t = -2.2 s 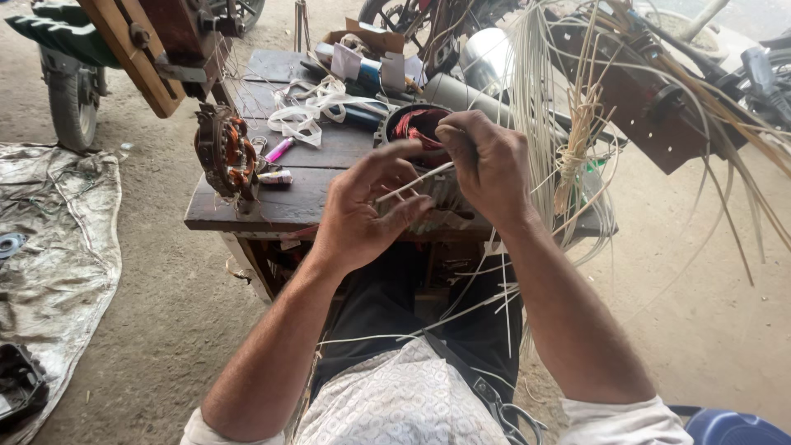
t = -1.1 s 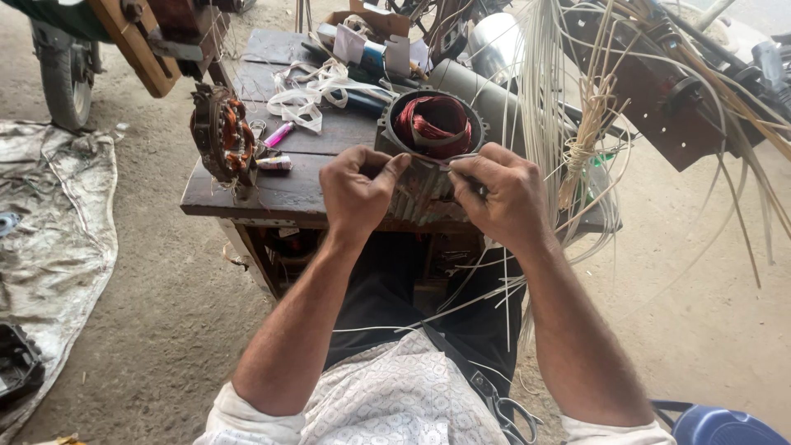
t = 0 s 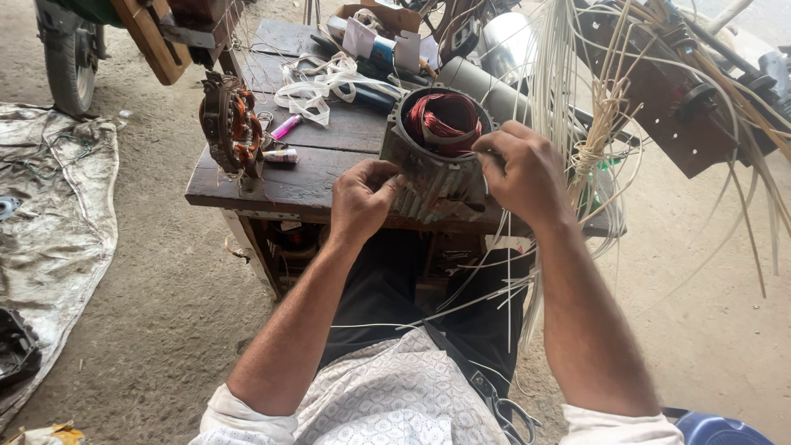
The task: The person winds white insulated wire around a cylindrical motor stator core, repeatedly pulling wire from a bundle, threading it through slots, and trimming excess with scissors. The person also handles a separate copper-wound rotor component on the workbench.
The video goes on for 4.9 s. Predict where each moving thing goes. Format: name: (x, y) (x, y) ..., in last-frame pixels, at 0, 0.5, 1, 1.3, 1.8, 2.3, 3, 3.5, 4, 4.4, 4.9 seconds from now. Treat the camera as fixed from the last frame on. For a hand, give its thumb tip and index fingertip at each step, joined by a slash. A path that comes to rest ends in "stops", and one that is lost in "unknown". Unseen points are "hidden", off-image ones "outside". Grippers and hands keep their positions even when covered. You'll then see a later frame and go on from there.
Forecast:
white-sleeved copper lead wire: (426, 171) (423, 167) (400, 178) (389, 184) (388, 198) (378, 196) (381, 197) (385, 167) (340, 174) (397, 163) (389, 164)
left hand: (401, 180)/(398, 173) (395, 176)/(386, 190) (351, 222)/(345, 237) (320, 245)/(313, 263) (310, 276)/(302, 289) (296, 274)/(277, 289) (295, 264)/(280, 281) (416, 190)/(408, 188) (454, 139)/(473, 106) (456, 150)/(449, 122) (452, 148)/(440, 128)
right hand: (480, 154)/(478, 151) (462, 152)/(456, 143) (482, 144)/(483, 132) (462, 141)/(457, 137) (452, 156)/(445, 131) (473, 152)/(457, 142) (476, 142)/(467, 139) (471, 140)/(470, 142) (486, 146)/(478, 131) (477, 138)/(471, 134) (468, 137)/(470, 140)

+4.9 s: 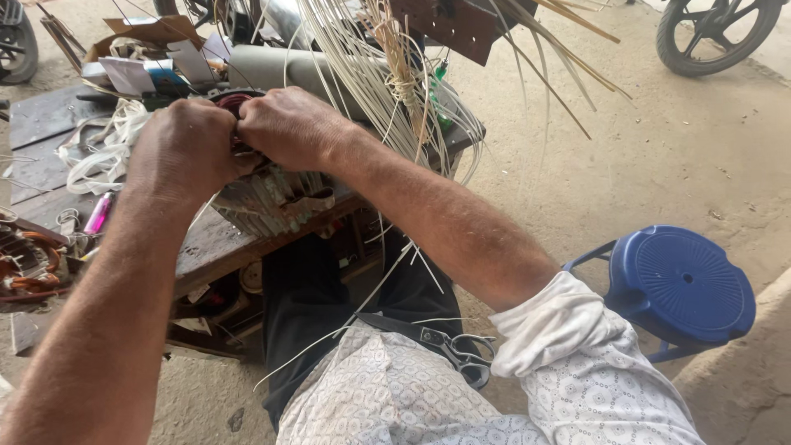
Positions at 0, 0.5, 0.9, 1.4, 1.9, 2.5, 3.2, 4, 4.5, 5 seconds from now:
white-sleeved copper lead wire: (205, 206) (202, 230) (193, 253) (218, 236) (233, 257) (233, 243) stops
left hand: (252, 160)/(226, 145) (251, 171)/(232, 149) (213, 175)/(188, 155) (202, 267)/(232, 268) (199, 350)/(232, 324) (132, 308)/(143, 294) (357, 258)/(356, 249) (396, 160)/(377, 140) (395, 153)/(393, 147) (378, 151)/(378, 146)
right hand: (263, 138)/(269, 140) (259, 146)/(270, 147) (260, 163)/(246, 163) (267, 161)/(255, 159) (273, 159)/(264, 156) (365, 122)/(363, 112) (443, 245)/(443, 238) (473, 222)/(471, 218) (407, 119)/(422, 103) (424, 103)/(425, 100)

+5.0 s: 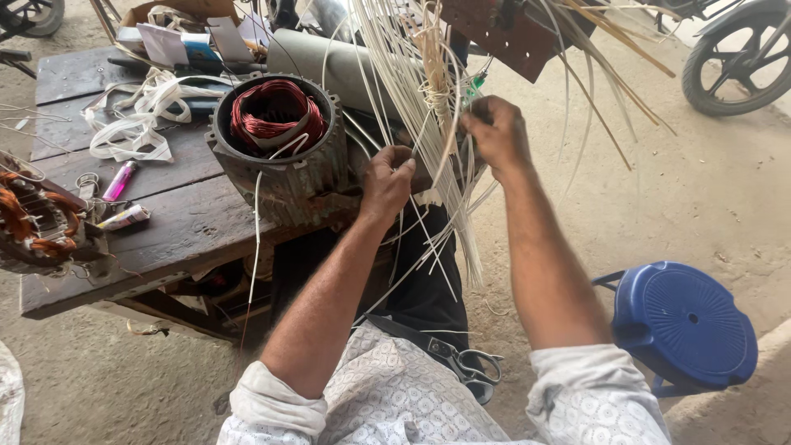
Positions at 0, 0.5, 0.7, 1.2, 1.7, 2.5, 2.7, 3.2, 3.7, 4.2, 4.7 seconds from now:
metal scissors: (460, 365) (460, 365) (460, 365) (460, 365) (460, 365) (451, 350) (472, 354) (489, 220) (457, 208) (445, 311) (439, 366)
long white insulation sleeve: hidden (429, 208) (422, 187) (427, 179) (416, 208) (375, 216) (373, 217) (369, 216) (371, 224) (358, 245) (190, 204)
left hand: (413, 158)/(413, 153) (433, 207)/(437, 206) (422, 191)/(429, 196) (430, 196)/(430, 223) (418, 253)/(406, 280) (365, 239)/(364, 260) (360, 239)/(361, 261) (354, 243)/(356, 262) (357, 250)/(358, 270) (367, 295)/(365, 295) (182, 187)/(194, 185)
right hand: (466, 116)/(467, 112) (454, 200)/(454, 193) (428, 232)/(420, 225) (415, 95)/(436, 80) (401, 94)/(421, 79) (464, 377)/(459, 361) (492, 373)/(491, 358) (511, 257)/(511, 275) (480, 248)/(490, 259) (464, 353)/(475, 357) (461, 386)/(459, 361)

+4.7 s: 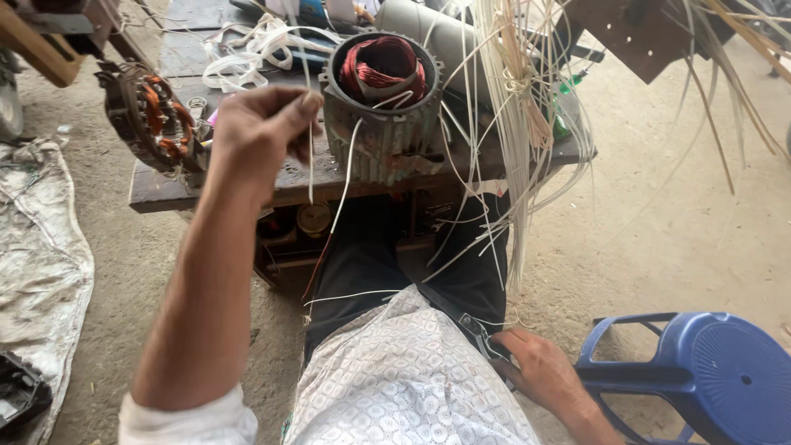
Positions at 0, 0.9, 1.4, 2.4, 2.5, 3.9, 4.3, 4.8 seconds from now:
long white insulation sleeve: (310, 117) (330, 86) (328, 81) outside outside (209, 195) (227, 204) (244, 212)
left hand: (309, 99)/(316, 102) (330, 87)/(326, 84) (322, 80)/(318, 83) outside outside (223, 236)/(240, 227) (258, 240)/(269, 228) (260, 231)/(282, 224)
right hand: (494, 363)/(496, 339) (478, 355)/(478, 333) (473, 347)/(476, 328) (349, 275)/(340, 237) (350, 281)/(339, 243) (302, 17)/outside (289, 11)/outside (289, 208)/(276, 208)

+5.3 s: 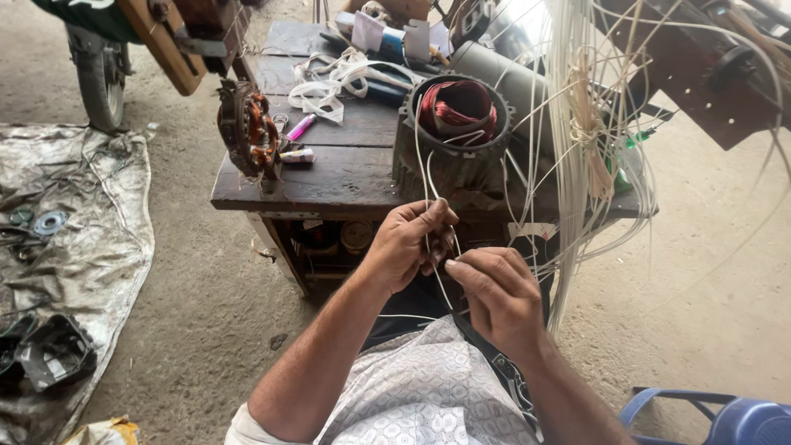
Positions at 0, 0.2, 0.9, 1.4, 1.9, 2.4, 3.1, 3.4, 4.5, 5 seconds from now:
long white insulation sleeve: (426, 210) (419, 188) (457, 183) (529, 255) (511, 263) (526, 255) (525, 255) (521, 255) (504, 253) (480, 240)
left hand: (437, 198)/(452, 218) (431, 186)/(448, 206) (480, 211)/(489, 231) (489, 208)/(493, 230) (491, 208)/(494, 230) (488, 212)/(495, 226) (491, 220)/(496, 231) (489, 219)/(495, 232) (485, 221)/(489, 230) (474, 218)/(480, 223)
right hand: (458, 274)/(450, 265) (481, 265)/(482, 253) (448, 152)/(450, 152) (515, 252)/(533, 241) (501, 249)/(506, 241) (517, 265)/(524, 241) (533, 266)/(539, 259) (529, 264)/(536, 256) (505, 259)/(511, 255) (479, 245)/(483, 239)

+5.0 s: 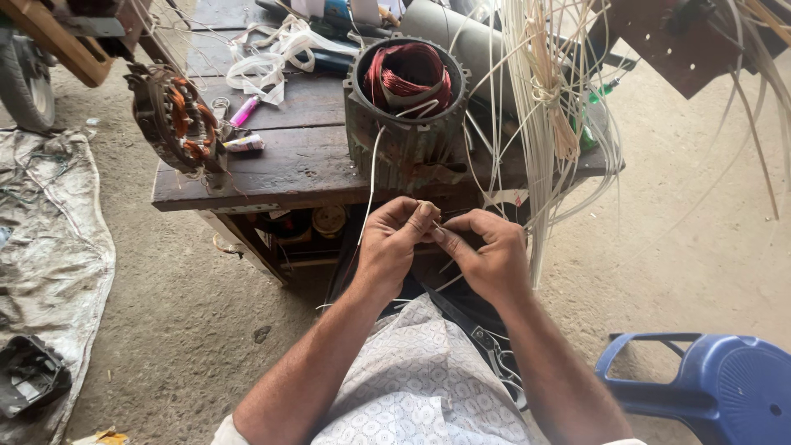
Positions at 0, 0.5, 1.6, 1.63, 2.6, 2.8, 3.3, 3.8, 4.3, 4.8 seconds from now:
long white insulation sleeve: (440, 229) (462, 254) (532, 236) (536, 229) (513, 100) (485, 103) (465, 69) (476, 63) (484, 6) outside
left hand: (430, 207)/(439, 210) (389, 186)/(392, 159) (406, 129)/(414, 113) (405, 129)/(413, 113) (390, 73)/(394, 60) (392, 69)/(396, 59) (388, 66)/(397, 48) (380, 52)/(389, 43) (390, 54)/(392, 43) (397, 58)/(392, 35)
right hand: (439, 234)/(443, 227) (457, 236)/(443, 226) (400, 151)/(416, 150) (399, 146)/(414, 144) (402, 85)/(415, 83) (394, 74)/(407, 76) (418, 63)/(413, 62) (393, 37)/(403, 50) (402, 46)/(411, 49) (409, 35)/(418, 43)

